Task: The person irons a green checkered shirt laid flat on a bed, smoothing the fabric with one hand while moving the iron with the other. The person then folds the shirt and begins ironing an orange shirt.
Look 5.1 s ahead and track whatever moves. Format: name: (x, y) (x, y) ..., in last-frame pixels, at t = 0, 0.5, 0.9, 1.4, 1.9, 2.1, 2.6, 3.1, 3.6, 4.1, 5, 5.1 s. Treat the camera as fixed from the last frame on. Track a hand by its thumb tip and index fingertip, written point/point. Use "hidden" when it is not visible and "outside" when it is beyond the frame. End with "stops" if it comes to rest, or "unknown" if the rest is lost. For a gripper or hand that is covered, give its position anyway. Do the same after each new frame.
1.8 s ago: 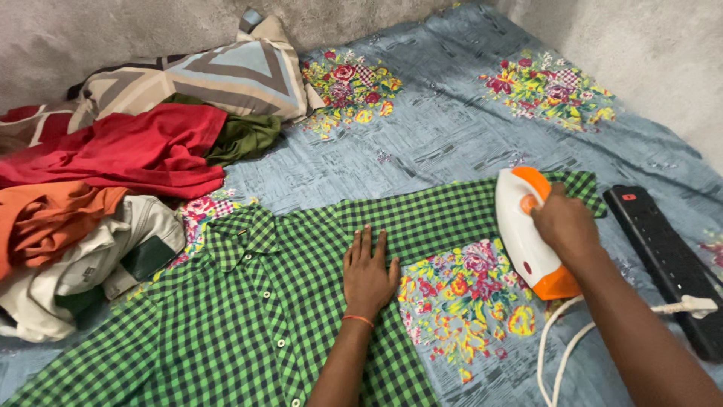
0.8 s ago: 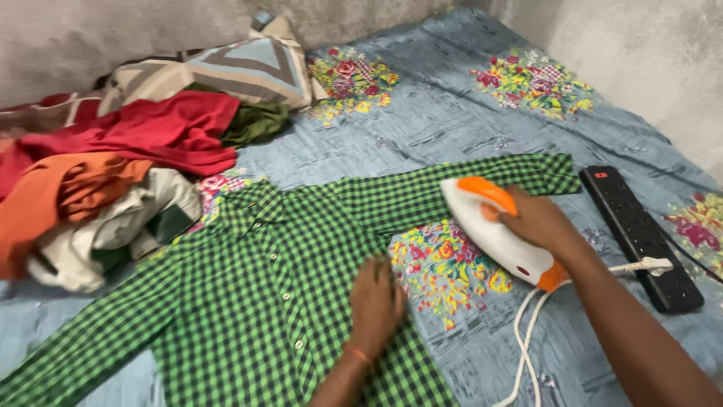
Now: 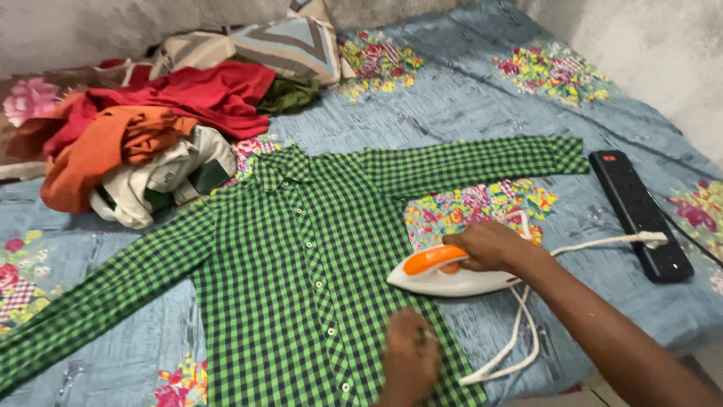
white and orange iron: (458, 270) (421, 288) (434, 332) (454, 367) (397, 337) (409, 334) (463, 391) (408, 330) (374, 277) (427, 256) (361, 201) (362, 201)
left hand: (432, 339)/(425, 323) (332, 303)/(317, 284) (329, 304)/(312, 287) (327, 303)/(310, 287) (341, 307)/(311, 285) (341, 309)/(311, 286) (340, 306)/(309, 286) (331, 297)/(312, 275) (338, 261)/(331, 240) (338, 262)/(331, 241) (337, 203)/(329, 182) (341, 206)/(331, 182)
right hand: (462, 265)/(453, 248) (421, 286)/(417, 270) (446, 335)/(430, 313) (469, 376)/(461, 359) (400, 344)/(401, 322) (402, 339)/(408, 318) outside/(462, 394) (403, 317)/(414, 296) (360, 250)/(378, 240) (417, 230)/(436, 223) (351, 182)/(366, 173) (352, 180)/(368, 172)

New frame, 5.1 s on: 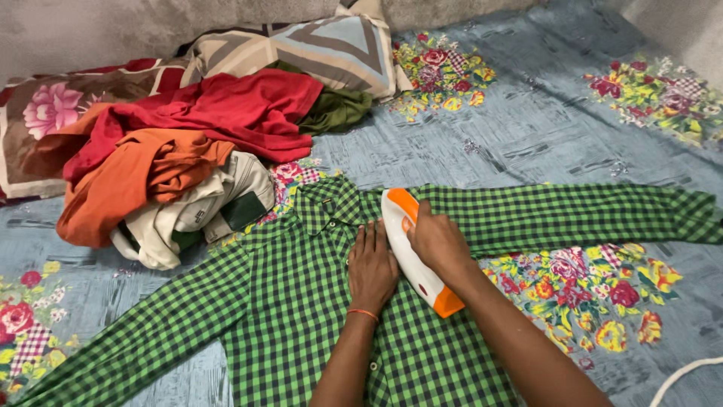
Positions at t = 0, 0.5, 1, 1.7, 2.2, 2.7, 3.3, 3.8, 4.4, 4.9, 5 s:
white and orange iron: (418, 251) (498, 244) (550, 243) (668, 245) (678, 290) (633, 259) (618, 287) (545, 310) (412, 306) (399, 277) (421, 279)
left hand: (390, 251)/(379, 222) (408, 254)/(382, 224) (453, 251)/(444, 213) (538, 247)/(525, 211) (528, 261)/(510, 223) (519, 321)/(509, 288) (511, 367)/(511, 341) (350, 347)/(330, 320) (326, 287)/(308, 260) (336, 266)/(305, 239) (335, 265)/(305, 239)
right hand: (407, 224)/(426, 214) (488, 212)/(513, 207) (546, 215)/(571, 208) (677, 220)/(722, 207) (678, 254)/outside (625, 290)/(659, 278) (598, 322)/(624, 307) (542, 294)/(546, 272) (391, 277)/(409, 258) (384, 248)/(402, 232) (409, 248)/(426, 230)

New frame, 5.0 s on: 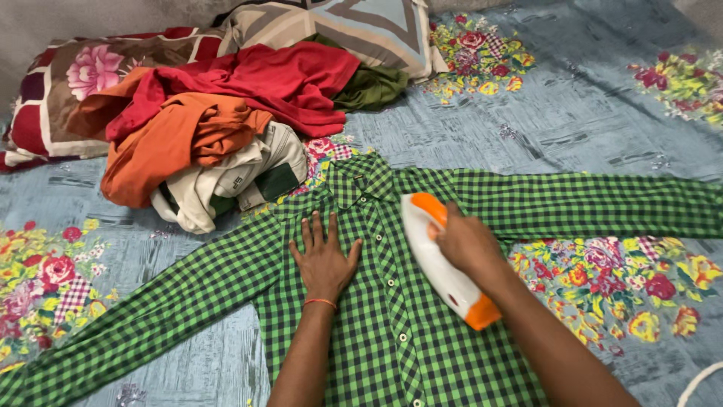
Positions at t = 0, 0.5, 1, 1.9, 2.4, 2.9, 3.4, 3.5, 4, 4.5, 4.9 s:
white and orange iron: (445, 259) (424, 272) (349, 257) (334, 261) (474, 275) (486, 297) (504, 341) (500, 345) outside outside (363, 311)
left hand: (359, 241)/(330, 213) (342, 236)/(319, 213) (288, 234)/(271, 208) (281, 258)/(270, 231) (324, 280)/(317, 254) outside (421, 383)/(403, 339) (387, 333)/(365, 295) (366, 322)/(344, 288) (311, 296)/(296, 268) (283, 266)/(260, 241)
right hand: (436, 227)/(453, 211) (407, 241)/(426, 221) (336, 224)/(353, 196) (308, 238)/(316, 205) (456, 255)/(462, 236) (472, 291)/(472, 270) (499, 334)/(493, 314) (497, 338)/(493, 320) outside (396, 398)/(411, 339) (351, 275)/(374, 242)

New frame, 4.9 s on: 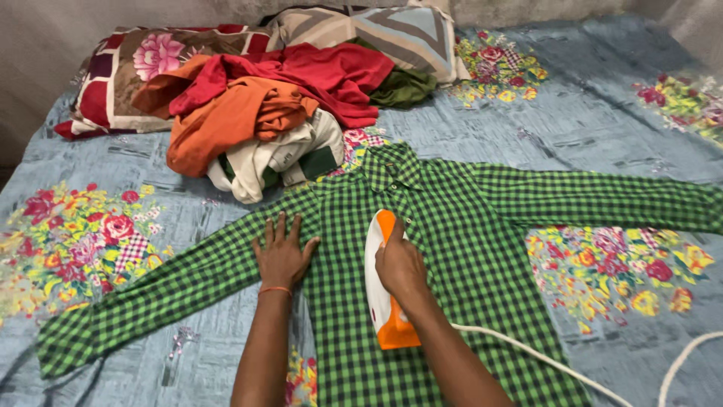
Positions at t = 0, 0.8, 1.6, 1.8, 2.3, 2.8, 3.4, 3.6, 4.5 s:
white and orange iron: (391, 279) (378, 303) (383, 375) (384, 394) outside (606, 350) (590, 273) (549, 276) (457, 237)
left hand: (318, 238)/(297, 215) (311, 239)/(292, 214) (316, 293)/(316, 272) (315, 294)/(317, 274) (314, 293)/(317, 275) (343, 301)/(334, 276) (690, 406)/(667, 358) outside (383, 217)/(370, 196)
right hand: (382, 246)/(404, 219) (360, 275)/(367, 238) (361, 341)/(368, 295) (365, 371)/(362, 316) outside (609, 335)/(620, 295) (610, 261)/(622, 228) (548, 268)/(551, 229) (447, 210)/(457, 188)

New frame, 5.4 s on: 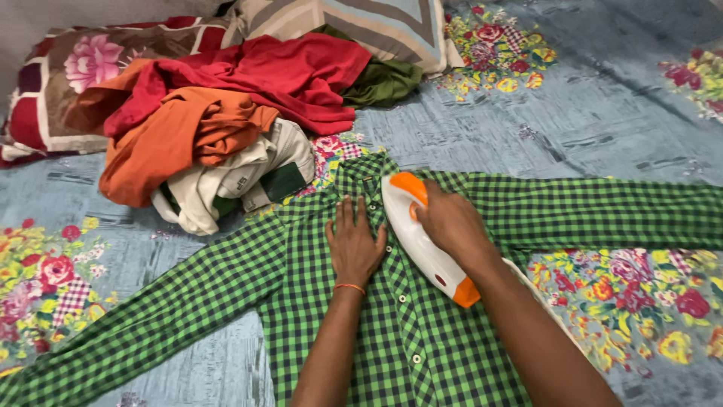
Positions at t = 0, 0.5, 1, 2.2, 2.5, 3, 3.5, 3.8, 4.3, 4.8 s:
white and orange iron: (426, 237) (463, 235) (482, 262) (513, 361) (528, 406) outside outside outside outside outside
left hand: (383, 225)/(358, 197) (382, 225)/(359, 198) (387, 231)/(374, 199) (415, 319)/(414, 297) (418, 321)/(415, 296) (427, 326)/(414, 294) (427, 328)/(415, 296) (423, 323)/(414, 295) (405, 314)/(392, 286) (402, 316)/(391, 288)
right hand: (418, 207)/(432, 184) (454, 204)/(472, 188) (462, 241)/(473, 220) (512, 359)/(488, 325) outside/(508, 376) outside outside outside outside (504, 395)/(520, 374)

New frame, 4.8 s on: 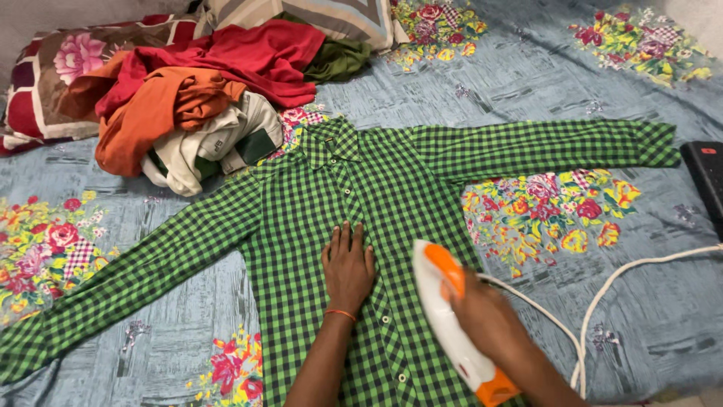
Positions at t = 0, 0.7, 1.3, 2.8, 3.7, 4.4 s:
white and orange iron: (460, 321) (487, 251) (488, 273) (497, 292) (495, 307) (468, 294)
left hand: (368, 247)/(357, 225) (370, 246)/(359, 225) (369, 245)/(355, 220) (369, 250)/(356, 226) (476, 289)/(467, 272) (457, 294)/(439, 271)
right hand: (447, 287)/(463, 275) (476, 216)/(501, 206) (474, 240)/(494, 223) (482, 272)/(487, 242) (538, 259)/(517, 249) (682, 293)/(676, 282)

